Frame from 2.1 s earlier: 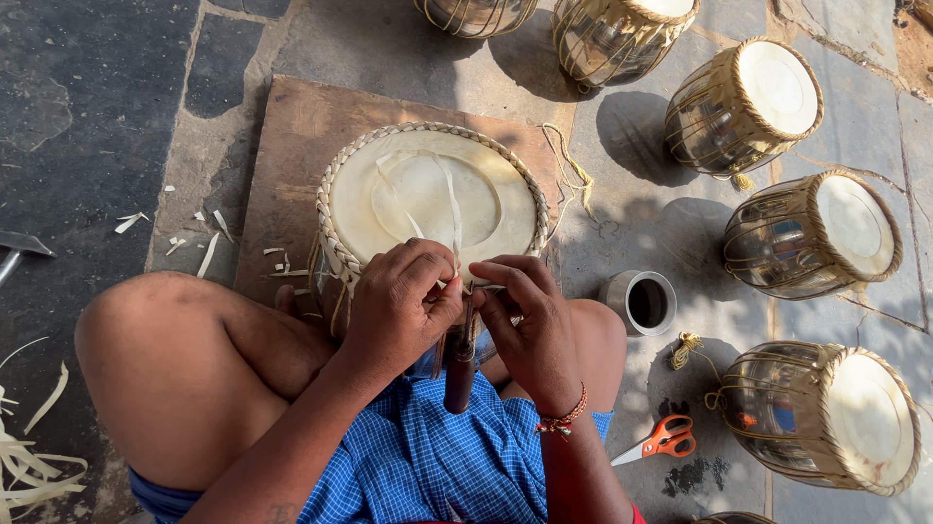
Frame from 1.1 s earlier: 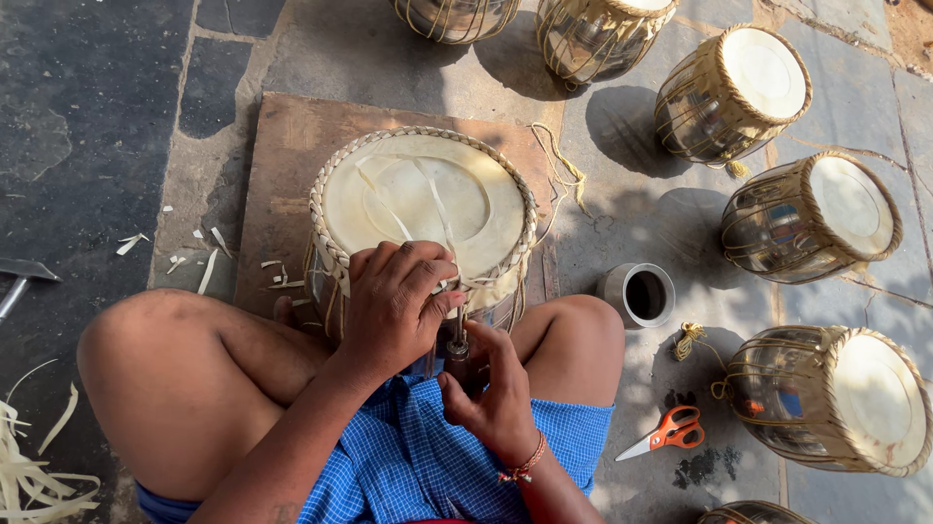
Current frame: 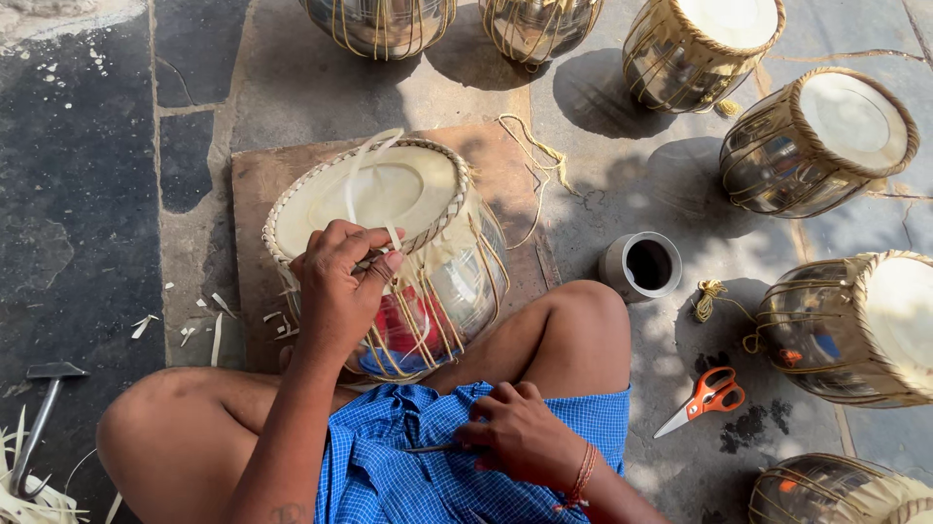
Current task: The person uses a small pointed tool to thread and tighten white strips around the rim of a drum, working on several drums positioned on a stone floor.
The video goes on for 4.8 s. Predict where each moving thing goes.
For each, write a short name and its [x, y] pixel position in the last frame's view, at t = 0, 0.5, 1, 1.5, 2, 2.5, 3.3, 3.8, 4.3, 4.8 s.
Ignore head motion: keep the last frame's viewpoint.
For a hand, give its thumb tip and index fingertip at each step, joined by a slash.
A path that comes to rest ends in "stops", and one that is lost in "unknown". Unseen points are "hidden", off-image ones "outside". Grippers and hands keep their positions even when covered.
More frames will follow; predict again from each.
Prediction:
large metal drum with braided rim: [388, 255] [407, 262] [401, 265] [414, 262] [419, 257] [403, 254] [400, 247] stops
wooden-handled awl: [464, 445] [457, 412] [457, 412] [457, 412] [457, 412] [459, 408] [580, 347] [480, 287] [470, 279] [475, 279]
white lacing strip: [354, 175] [381, 189] [455, 361] [484, 460] [457, 472] [468, 387] stops
left hand: [402, 258]/[395, 239] [429, 276]/[426, 265] [437, 290]/[436, 277] [441, 301]/[438, 291] [443, 299]/[435, 275] [441, 258]/[435, 250] [416, 218]/[397, 195] [429, 234]/[391, 201] [436, 237]/[392, 208] [432, 227]/[392, 209]
right hand: [475, 459]/[459, 437] [460, 398]/[462, 385] [474, 431]/[486, 420] [455, 333]/[473, 326] [470, 365]/[491, 366] [476, 409]/[471, 400] [588, 383]/[590, 332] [491, 327]/[494, 277] [484, 316]/[476, 265] [486, 313]/[490, 267]

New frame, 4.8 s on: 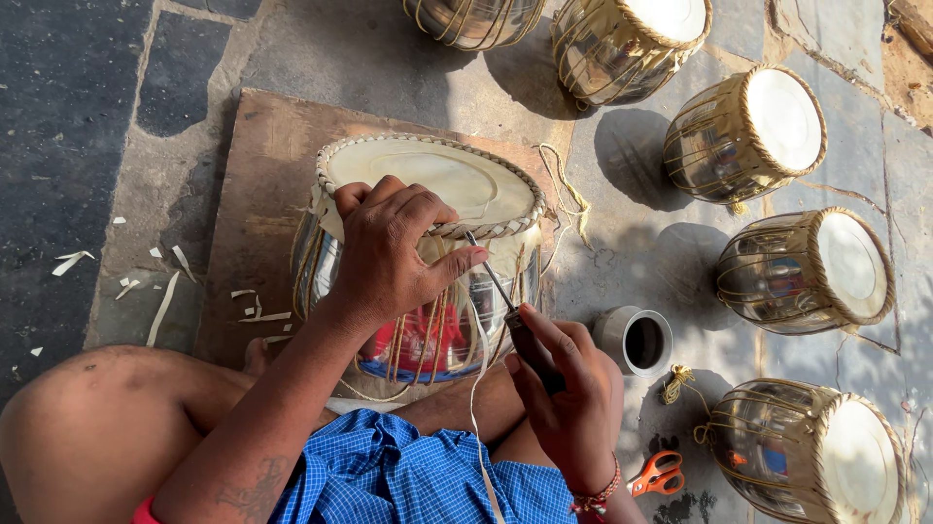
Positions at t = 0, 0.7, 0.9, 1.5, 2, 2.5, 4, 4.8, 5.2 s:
large metal drum with braided rim: [423, 252] [424, 240] [427, 246] [444, 274] stops
wooden-handled awl: [518, 323] [499, 342] [482, 299] [483, 312] [485, 304] [490, 302] [486, 315] [489, 323] [492, 322]
left hand: [491, 258]/[449, 224] [480, 247]/[460, 229] [481, 249]/[465, 236] [426, 459]/[425, 444] [406, 474]/[406, 467] [412, 489]/[415, 465] [417, 457]/[412, 456] [409, 474]/[408, 465] [411, 452]/[407, 454]
right hand: [516, 360]/[532, 311] [489, 347]/[474, 283] [463, 341]/[468, 282] [467, 367]/[487, 311] [467, 360]/[490, 304] [474, 361]/[495, 306] [467, 369]/[477, 323] [467, 372]/[477, 326] [469, 373]/[481, 329]

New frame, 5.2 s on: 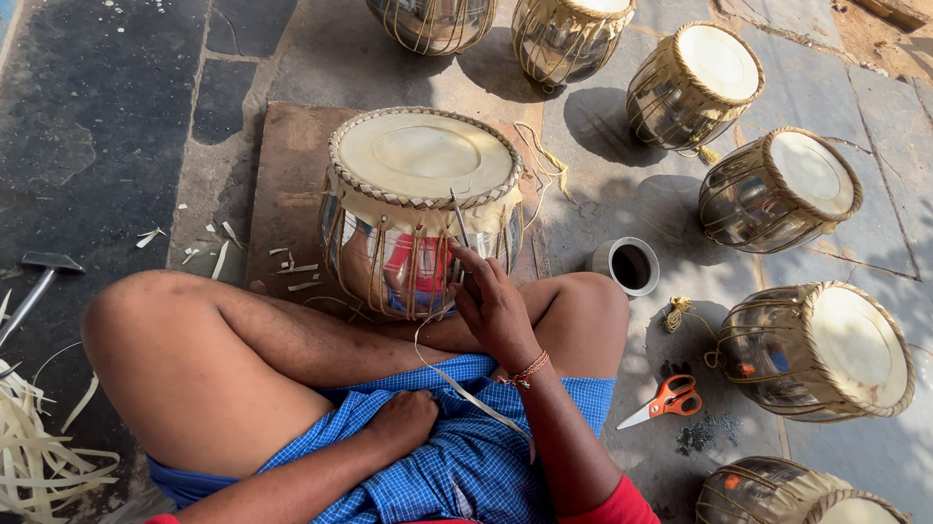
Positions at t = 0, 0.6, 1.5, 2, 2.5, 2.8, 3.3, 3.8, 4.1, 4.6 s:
large metal drum with braided rim: [423, 211] [416, 208] [423, 191] [418, 184] [419, 198] [412, 196] [408, 192] [398, 198] stops
wooden-handled awl: [466, 245] [460, 293] [470, 251] stops
left hand: [426, 415]/[423, 420] [450, 223]/[444, 208] [433, 210]/[426, 200] [442, 218]/[437, 207] [447, 229]/[452, 217] [446, 239]/[451, 217] [437, 231]/[437, 225] [424, 224]/[415, 215] stops
right hand: [454, 292]/[456, 246] [445, 315]/[461, 260] unknown

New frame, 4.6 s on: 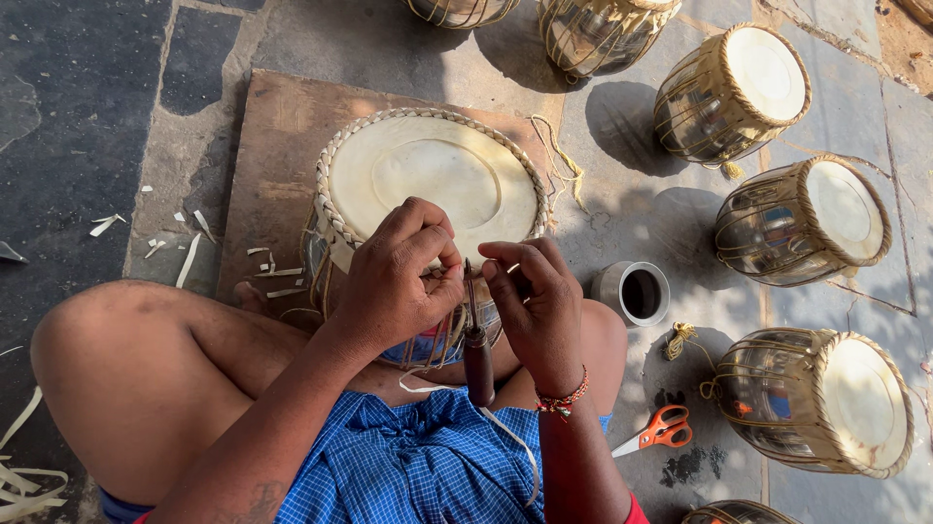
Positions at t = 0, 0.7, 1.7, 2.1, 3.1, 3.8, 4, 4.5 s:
large metal drum with braided rim: [426, 230] [426, 230] [424, 229] [423, 219] [441, 230] [441, 217] [441, 218] [430, 211]
wooden-handled awl: [477, 344] [477, 344] [477, 344] [483, 329] [465, 389] stops
left hand: [456, 269]/[445, 264] [446, 266]/[437, 262] [462, 283]/[459, 255] [465, 246]/[459, 217] [465, 284]/[485, 260] [476, 265]/[486, 245] [478, 270]/[490, 249] [458, 240]/[471, 219]
right hand: [489, 267]/[485, 250] [487, 267]/[484, 251] [492, 278]/[497, 272] [460, 348]/[468, 286] [486, 288]/[497, 285] [487, 276]/[501, 271] [488, 274]/[499, 277] [497, 322]/[511, 322]

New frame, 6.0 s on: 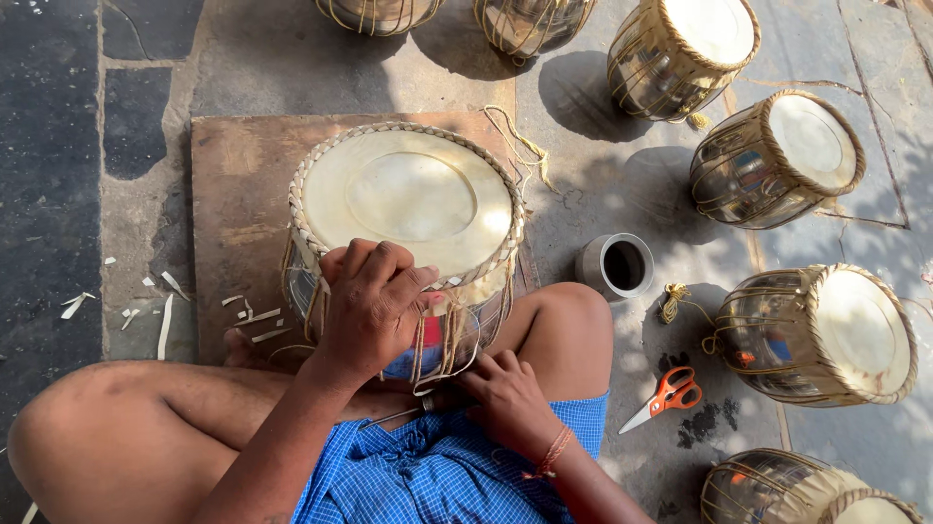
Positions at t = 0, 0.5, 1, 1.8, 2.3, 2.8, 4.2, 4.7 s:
large metal drum with braided rim: [404, 247] [358, 248] [399, 244] [356, 252] [341, 242] [345, 248] [375, 269] [375, 269]
wooden-handled awl: [440, 402] [540, 405] [650, 268] [621, 254] [415, 237] [340, 269] [369, 312] [369, 312]
white lacing strip: [421, 381] [421, 381] [421, 381] [421, 381] [421, 381] hidden [409, 444] [364, 505]
left hand: [444, 298]/[440, 276] [416, 349]/[410, 328] [413, 329]/[420, 310] [375, 364]/[367, 365] [366, 342]/[365, 313] [349, 326]/[347, 299] [372, 407]/[385, 413] [360, 456]/[390, 437]
right hand: [471, 399]/[459, 374] [565, 424]/[571, 381] [651, 280]/[665, 258] [732, 186]/[686, 175] [493, 151]/[429, 157] [333, 188]/[319, 215] [469, 446]/[461, 453] [510, 428]/[516, 419]

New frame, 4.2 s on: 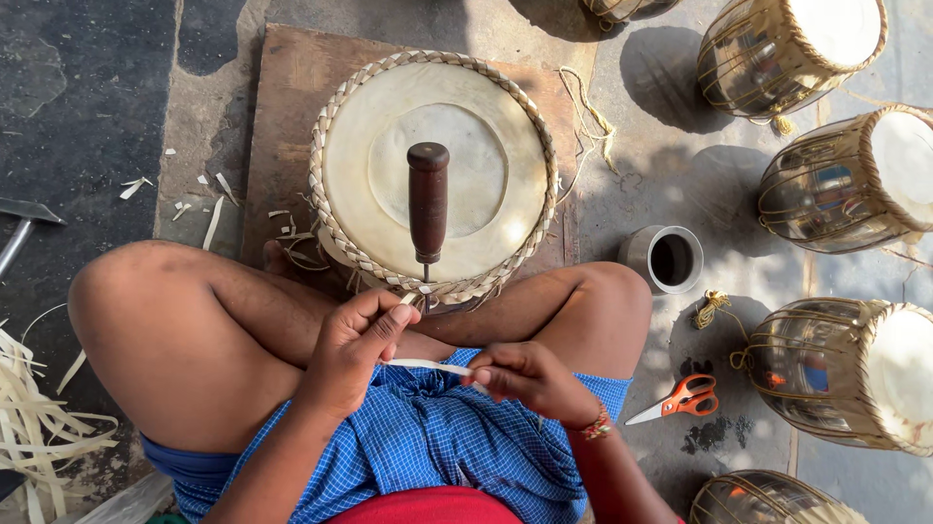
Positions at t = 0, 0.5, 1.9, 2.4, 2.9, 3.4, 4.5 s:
white lacing strip: [426, 364] [377, 405] [438, 435] [411, 435] [381, 425] [385, 422] [388, 410]
left hand: [404, 311]/[415, 322] [387, 349]/[416, 342] [443, 348]/[453, 334] [421, 318]/[417, 319] [408, 301]/[406, 299] [412, 301]/[409, 300] [423, 301]/[423, 297]
right hand: [484, 375]/[474, 382] [527, 368]/[534, 363] [443, 352]/[434, 330] [451, 328]/[454, 313] [402, 430]/[396, 404] [406, 433]/[398, 409] [439, 303]/[438, 289]

